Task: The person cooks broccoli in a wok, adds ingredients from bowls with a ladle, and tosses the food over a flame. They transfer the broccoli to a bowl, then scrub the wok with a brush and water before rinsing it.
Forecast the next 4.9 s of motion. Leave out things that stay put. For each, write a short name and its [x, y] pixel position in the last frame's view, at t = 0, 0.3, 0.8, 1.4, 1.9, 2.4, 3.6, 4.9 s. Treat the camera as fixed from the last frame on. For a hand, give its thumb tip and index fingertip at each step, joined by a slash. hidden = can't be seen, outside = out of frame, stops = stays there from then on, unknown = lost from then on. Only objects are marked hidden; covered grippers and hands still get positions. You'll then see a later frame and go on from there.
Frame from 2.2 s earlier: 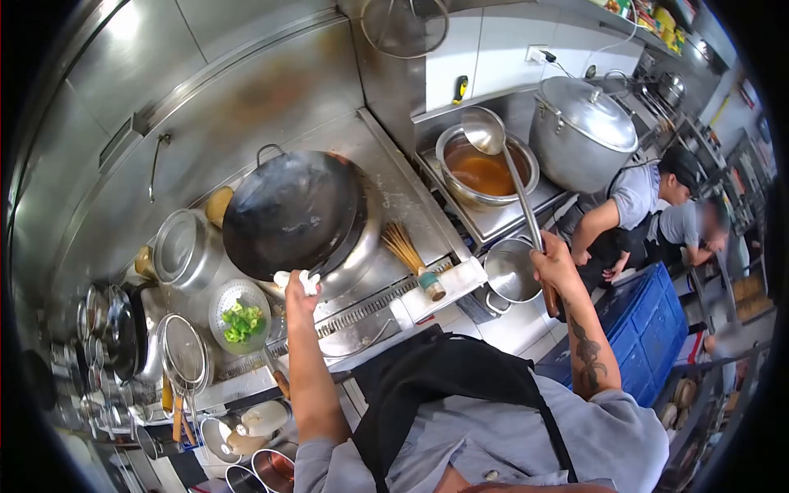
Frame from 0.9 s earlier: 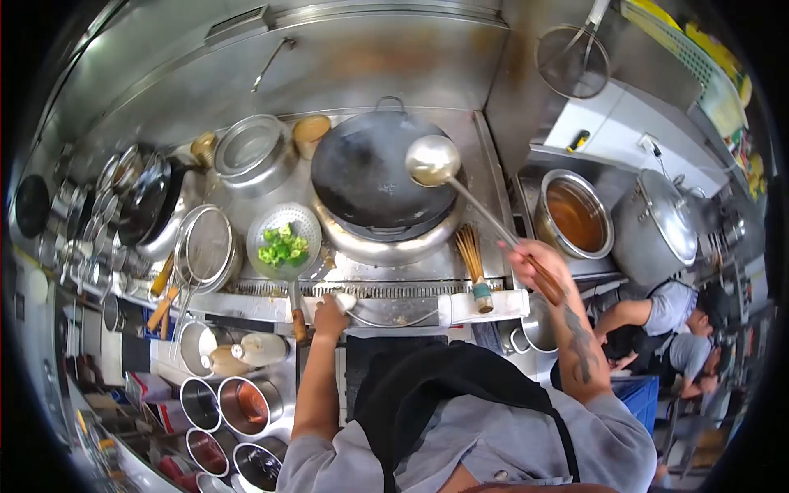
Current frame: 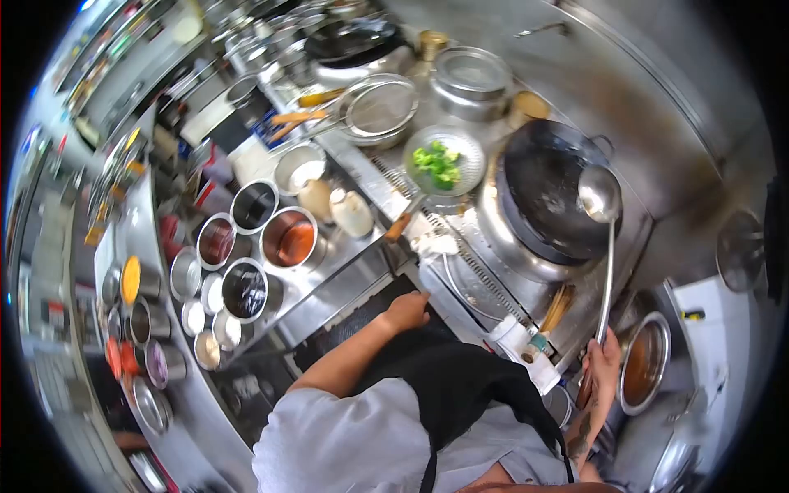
long steel ladle with wooden handle: [609, 259] [597, 264] [239, 242] [184, 297] [170, 287] [173, 272] [598, 246] [624, 248]
perforated steel skimmer with wooden handle: [443, 163] [443, 163] [443, 163] [443, 163] [443, 163] [443, 163] [444, 160] [544, 153]
broccoli florets: [436, 164] [436, 164] [436, 164] [436, 164] [436, 164] [436, 164] [437, 163] [540, 166]
left hand: [426, 314]/[426, 297] [387, 330]/[384, 313] [314, 349]/[310, 341] [273, 365]/[267, 357] [270, 360]/[266, 351] [276, 356]/[274, 345] [405, 236]/[397, 227] [513, 212]/[513, 204]
right hand: [589, 344]/[597, 324] [580, 325]/[585, 311] [290, 302]/[285, 284] [208, 313]/[209, 310] [191, 299]/[192, 298] [193, 274]/[188, 281] [582, 275]/[580, 275] [593, 307]/[598, 292]

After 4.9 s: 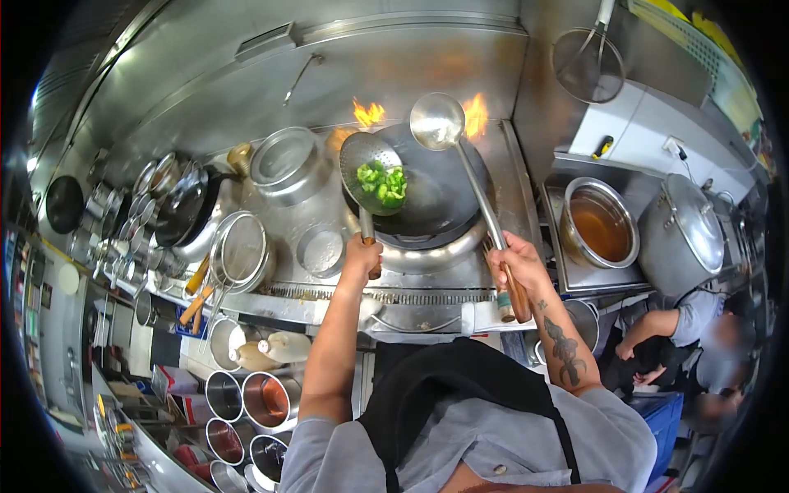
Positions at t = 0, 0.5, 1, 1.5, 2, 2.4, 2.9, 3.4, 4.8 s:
long steel ladle with wooden handle: [476, 191] [488, 193] [435, 175] [310, 214] [267, 169] [263, 174] [247, 252] [228, 326] [267, 175]
perforated steel skimmer with wooden handle: [374, 174] [333, 158] [310, 248] stops
broccoli florets: [382, 184] [411, 186] stops
left hand: [382, 246]/[377, 241] [364, 253]/[353, 235] [330, 295]/[329, 298] [271, 366]/[273, 338] [226, 412]/[219, 384] [213, 392]/[204, 383] [237, 346]/[233, 344] [238, 327]/[241, 327] [242, 345]/[233, 342]
right hand: [494, 256]/[489, 241] [515, 265]/[513, 239] [479, 256]/[478, 232] [356, 273]/[348, 256] [280, 186]/[283, 182] [272, 179]/[273, 182] [283, 253]/[274, 262] [266, 346]/[260, 336] [282, 197]/[288, 195]

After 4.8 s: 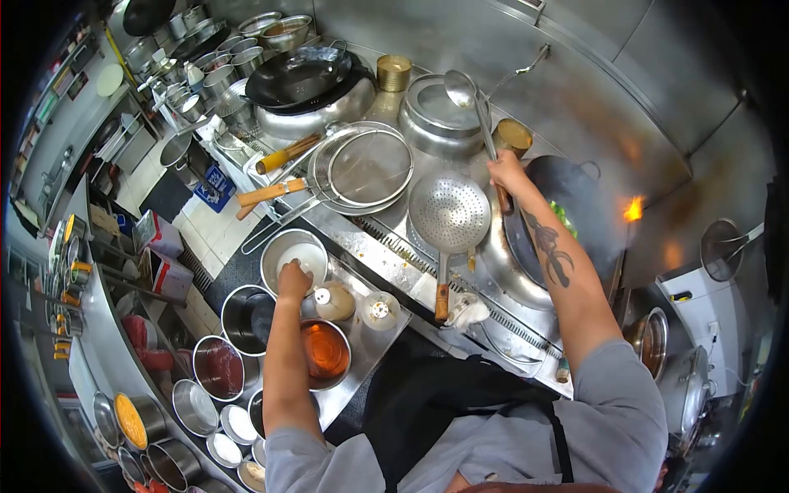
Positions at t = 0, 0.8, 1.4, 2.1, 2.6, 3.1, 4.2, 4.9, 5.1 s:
long steel ladle with wooden handle: [485, 128] [475, 184] [360, 275] [407, 286] [405, 289] [410, 289] [414, 293] stops
left hand: [309, 273]/[297, 262] [312, 255]/[310, 264] [314, 245]/[318, 246] [315, 276]/[301, 259] [317, 274]/[302, 260] [316, 263]/[310, 263] [305, 277]/[301, 276] [304, 279]/[301, 278] [325, 258]/[322, 258]
right hand: [486, 163]/[490, 164] [526, 220]/[503, 220] [435, 334]/[420, 304] [459, 341]/[446, 330] [452, 340]/[446, 333] [450, 339]/[450, 333] [454, 341]/[449, 335] [451, 343]/[442, 334] [454, 344]/[453, 340]

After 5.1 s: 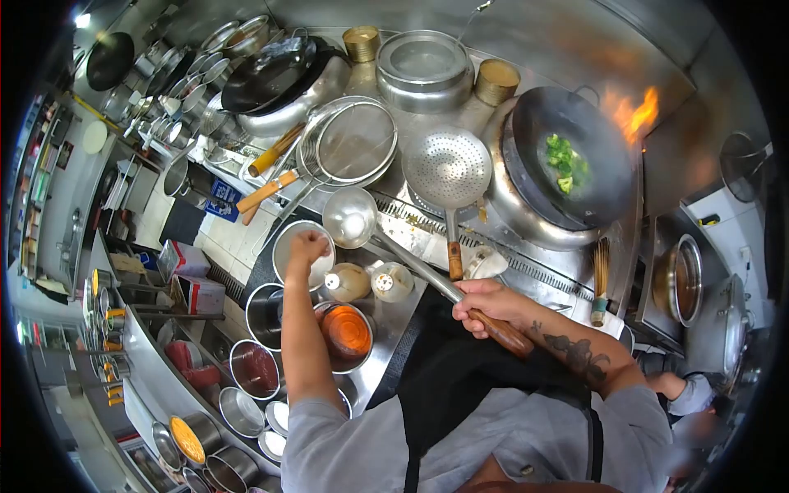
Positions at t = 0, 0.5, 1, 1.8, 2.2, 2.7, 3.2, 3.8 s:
long steel ladle with wooden handle: [412, 264] [413, 265] [424, 265] [478, 262] [615, 227] [637, 216] [611, 212] [626, 228]
white cloth: [485, 261] [485, 261] [485, 261] [485, 261] [485, 261] [489, 263] [477, 240] [557, 231]
broccoli florets: [566, 163] [566, 163] [566, 163] [566, 163] [566, 163] [566, 163] [544, 167] [558, 182]
left hand: [328, 241]/[326, 242] [356, 233]/[354, 218] [325, 265]/[318, 256] [382, 204]/[381, 193] [489, 185]/[481, 174] [496, 285]/[485, 255] [502, 252]/[496, 240] [555, 207]/[571, 220]
right hand: [458, 307]/[456, 303] [459, 309]/[444, 298] [462, 306]/[460, 303] [526, 305]/[509, 297] [635, 278]/[625, 270] [636, 262]/[633, 252] [622, 259]/[618, 254] [629, 278]/[630, 260]

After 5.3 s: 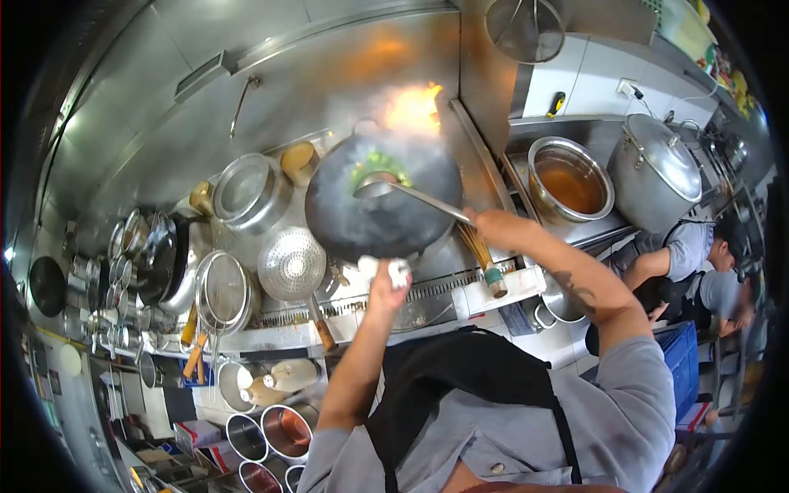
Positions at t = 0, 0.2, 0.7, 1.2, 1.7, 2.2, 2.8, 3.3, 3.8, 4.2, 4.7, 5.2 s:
black wok: [383, 197] [388, 213] [378, 192] [383, 196] [382, 196] [380, 190] [384, 200] [381, 193] [383, 195] [383, 193] [383, 194] [387, 214]
long steel ladle with wooden handle: [425, 200] [423, 198] [424, 223] [426, 217] [431, 206] [423, 221] [423, 201] [430, 216] [427, 220] [425, 209] [425, 221] [421, 198]
white cloth: [385, 270] [392, 287] [378, 255] [380, 260] [381, 267] [373, 255] [377, 267] [377, 256] [376, 262] [376, 254] [376, 255] [389, 301]
broccoli florets: [377, 170] [365, 161] [369, 199] [384, 190] [373, 183] [370, 198] [370, 174] [366, 201] [367, 199] [371, 191] [372, 201] [365, 163]
left hand: [389, 260]/[392, 257] [390, 272]/[396, 272] [382, 240]/[385, 240] [381, 245]/[385, 246] [384, 256]/[388, 256] [375, 239]/[379, 240] [375, 252]/[382, 256] [379, 242]/[383, 242] [376, 243]/[386, 247] [380, 242]/[385, 243] [377, 243]/[383, 244] [392, 283]/[397, 284]
right hand: [486, 233]/[470, 213] [488, 232]/[473, 210] [496, 245]/[476, 229] [499, 237]/[483, 223] [491, 232]/[477, 217] [502, 248]/[484, 235] [493, 228]/[476, 207] [504, 238]/[487, 225] [505, 239]/[488, 225] [492, 239]/[477, 222] [504, 244]/[488, 231] [490, 225]/[480, 211]

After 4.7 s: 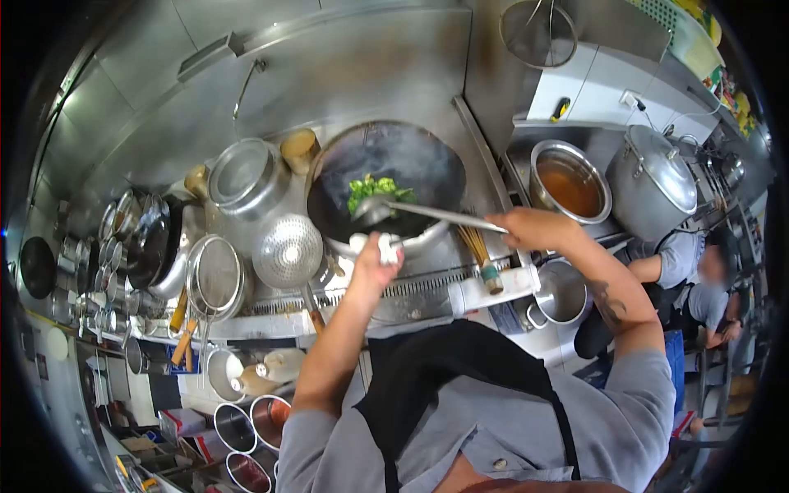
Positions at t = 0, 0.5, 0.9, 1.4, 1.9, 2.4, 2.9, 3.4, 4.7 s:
black wok: [386, 185] [390, 205] [383, 185] [389, 203] [386, 186] [392, 213] [371, 212] [350, 206] [347, 188]
long steel ladle with wooden handle: [432, 213] [429, 190] [428, 215] [431, 195] [458, 156] [431, 250] [418, 239] [386, 220] [382, 231]
white cloth: [378, 245] [389, 292] [370, 245] [384, 291] [362, 255] [366, 278] [359, 272] [333, 275] [358, 296]
broccoli florets: [375, 191] [371, 152] [373, 196] [380, 160] [381, 174] [375, 214] [366, 197] [331, 172] [316, 204]
left hand: [380, 233]/[386, 234] [392, 274]/[397, 276] [371, 228]/[377, 230] [382, 266]/[391, 270] [372, 245]/[374, 243] [377, 266]/[376, 270] [365, 259]/[368, 260] [346, 272]/[349, 268] [362, 288]/[365, 286]
right hand: [509, 239]/[494, 227] [495, 221]/[486, 207] [506, 248]/[488, 234] [499, 244]/[492, 222] [492, 237]/[497, 207] [455, 261]/[440, 265] [446, 251]/[430, 255] [425, 246]/[409, 247] [440, 251]/[417, 254]

